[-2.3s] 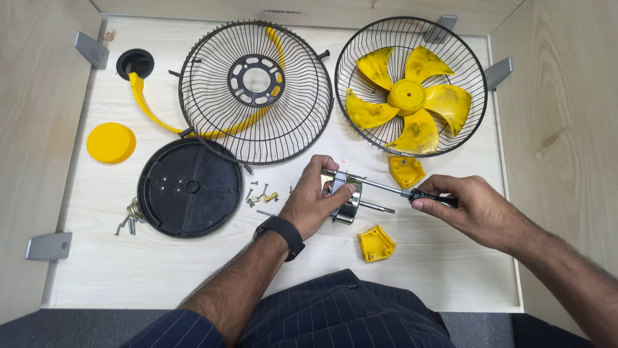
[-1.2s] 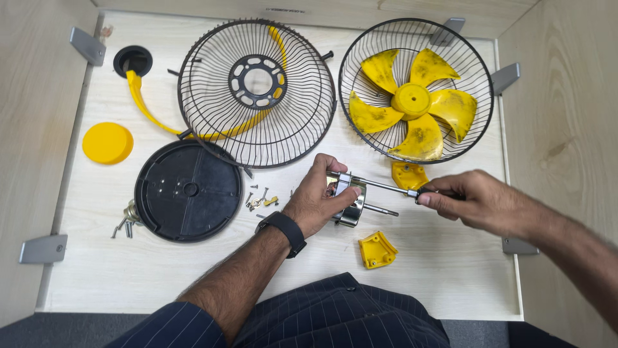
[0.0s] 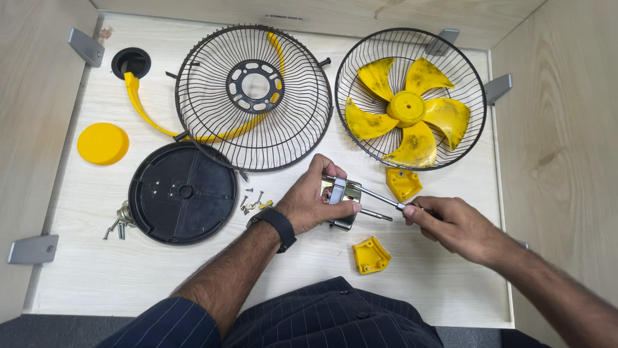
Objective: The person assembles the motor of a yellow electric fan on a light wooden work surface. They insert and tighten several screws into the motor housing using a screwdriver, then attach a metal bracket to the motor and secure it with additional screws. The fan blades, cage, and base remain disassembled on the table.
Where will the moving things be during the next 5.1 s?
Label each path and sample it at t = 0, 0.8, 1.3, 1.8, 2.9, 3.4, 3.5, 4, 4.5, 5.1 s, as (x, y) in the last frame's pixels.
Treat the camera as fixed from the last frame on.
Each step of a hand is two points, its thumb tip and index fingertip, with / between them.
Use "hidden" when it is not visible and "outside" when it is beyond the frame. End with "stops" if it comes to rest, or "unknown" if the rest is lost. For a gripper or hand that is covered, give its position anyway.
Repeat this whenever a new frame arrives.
metal fan motor: (340, 202) (340, 197) (342, 200) (341, 192) (344, 204) (344, 206) (344, 206) (347, 205) (346, 183) (362, 133)
black-handled screwdriver: (401, 207) (409, 209) (415, 201) stops
left hand: (359, 206)/(337, 177) (345, 211)/(328, 178) (340, 216)/(331, 182) (333, 216)/(330, 200) (351, 210)/(336, 179) (353, 214)/(344, 182) (353, 213)/(348, 183) (355, 210)/(326, 184) (350, 196)/(333, 145) (364, 158)/(356, 81)
right hand: (405, 208)/(412, 227) (401, 232)/(423, 222) (357, 199)/(378, 172) (346, 217)/(360, 170) (355, 186)/(360, 190) (350, 184)/(356, 185) (349, 183)/(357, 186) (356, 193)/(365, 184) (361, 179)/(366, 153) (381, 139)/(395, 104)

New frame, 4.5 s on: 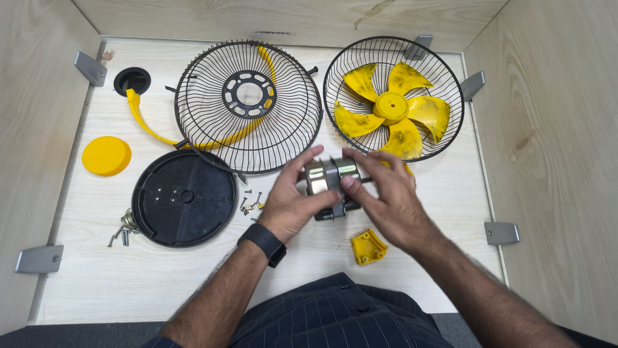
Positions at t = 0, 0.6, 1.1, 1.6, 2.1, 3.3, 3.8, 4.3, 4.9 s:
metal fan motor: (333, 187) (343, 136) (340, 140) (344, 176) (334, 202) (331, 201) (332, 201) (333, 203) (336, 209)
small silver screw: (127, 239) (127, 239) (127, 239) (127, 239) (127, 239) hidden (124, 233) (114, 219) (336, 170)
left hand: (337, 199)/(319, 150) (345, 160)/(333, 86) (345, 162)/(324, 83) (347, 168)/(323, 134) (331, 195)/(318, 169) (128, 247)/(118, 250) (128, 245)/(121, 250) (115, 227)/(105, 231) (333, 174)/(331, 166)
right hand: (347, 181)/(352, 156) (361, 141)/(375, 106) (354, 151)/(379, 107) (363, 164)/(367, 168) (352, 191)/(355, 190) (352, 190)/(354, 197) (355, 190)/(356, 200) (351, 194)/(362, 187) (340, 176)/(334, 169)

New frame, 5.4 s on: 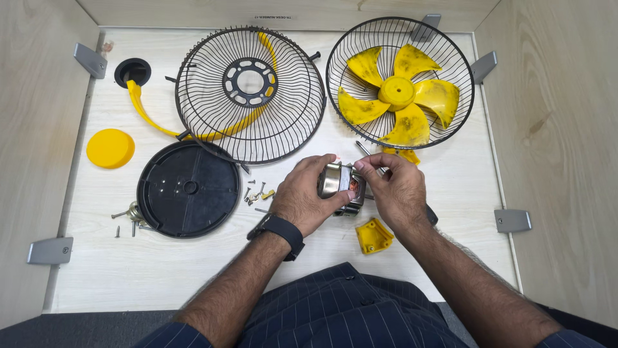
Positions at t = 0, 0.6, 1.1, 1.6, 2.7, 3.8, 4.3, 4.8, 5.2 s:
metal fan motor: (341, 188) (338, 185) (327, 138) (335, 126) (339, 143) (340, 185) (340, 191) (341, 199) (338, 199)
small silver screw: (352, 167) (349, 168) (347, 123) (351, 114) (360, 133) hidden hidden hidden hidden
left hand: (353, 198)/(331, 160) (357, 213)/(328, 162) (356, 168)/(313, 110) (369, 160)/(321, 84) (366, 175)/(329, 108) (364, 207)/(329, 164) (354, 216)/(324, 166) (243, 199)/(245, 186) (123, 253)/(100, 250)
right hand: (361, 169)/(365, 169) (357, 166)/(357, 169) (361, 123)/(364, 119) (367, 101)/(373, 100) (373, 137)/(378, 122) (335, 205)/(353, 166) (333, 246)/(343, 172) (334, 234)/(346, 174) (332, 237)/(345, 174)

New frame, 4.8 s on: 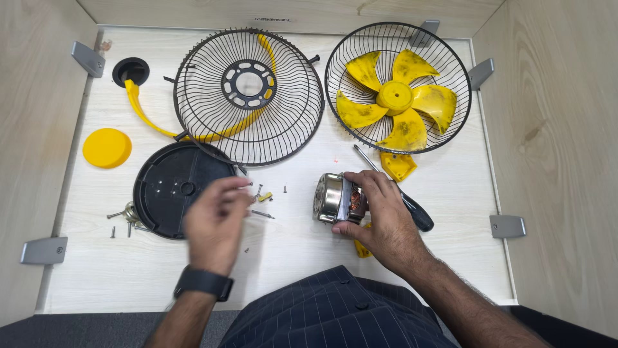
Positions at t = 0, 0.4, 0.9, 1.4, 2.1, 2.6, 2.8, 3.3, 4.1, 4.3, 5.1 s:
round black fan base: (185, 189) (185, 189) (183, 190) (191, 189) (191, 189) (191, 189) (191, 189) (209, 186) (216, 186) stops
small metal bracket: (129, 212) (129, 212) (129, 212) (129, 212) (92, 217) (126, 216) stops
left hand: (242, 197)/(244, 184) (120, 249)/(97, 245) (153, 244)/(139, 230) (159, 244)/(135, 220) (95, 229)/(82, 215) (151, 239)/(136, 231) (174, 246)/(150, 241) (172, 231)/(162, 231) (267, 176)/(264, 163) (315, 168)/(314, 159) (331, 179)/(335, 166)

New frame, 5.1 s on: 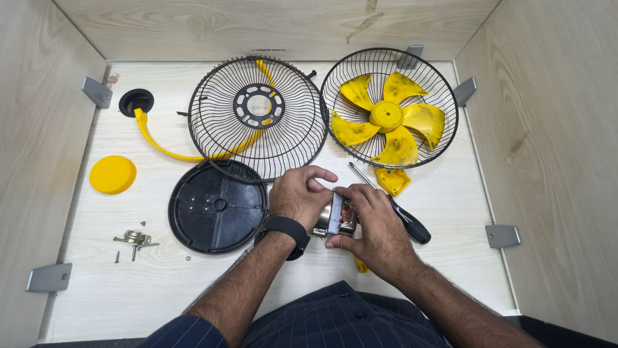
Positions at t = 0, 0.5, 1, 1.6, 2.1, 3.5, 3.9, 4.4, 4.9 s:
left hand: (327, 195)/(331, 182) (325, 193)/(331, 183) (330, 194)/(331, 185) (328, 196)/(326, 194) (326, 196)/(327, 191) (323, 195)/(323, 193) (324, 195)/(324, 194) stops

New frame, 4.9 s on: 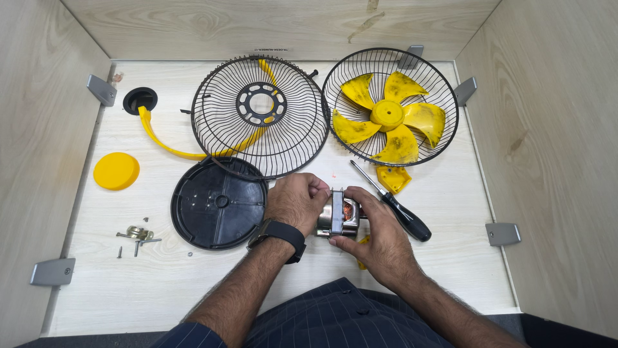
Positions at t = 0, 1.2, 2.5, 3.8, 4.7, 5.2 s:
left hand: (325, 194)/(323, 196) (326, 195)/(324, 194) (330, 198)/(326, 188) (334, 218)/(332, 187) (344, 224)/(325, 180) (343, 222)/(339, 182)
right hand: (332, 245)/(347, 192) (332, 245)/(346, 192) (333, 245)/(349, 192) (336, 247)/(354, 190) (330, 237)/(344, 187) (370, 203)/(374, 186)

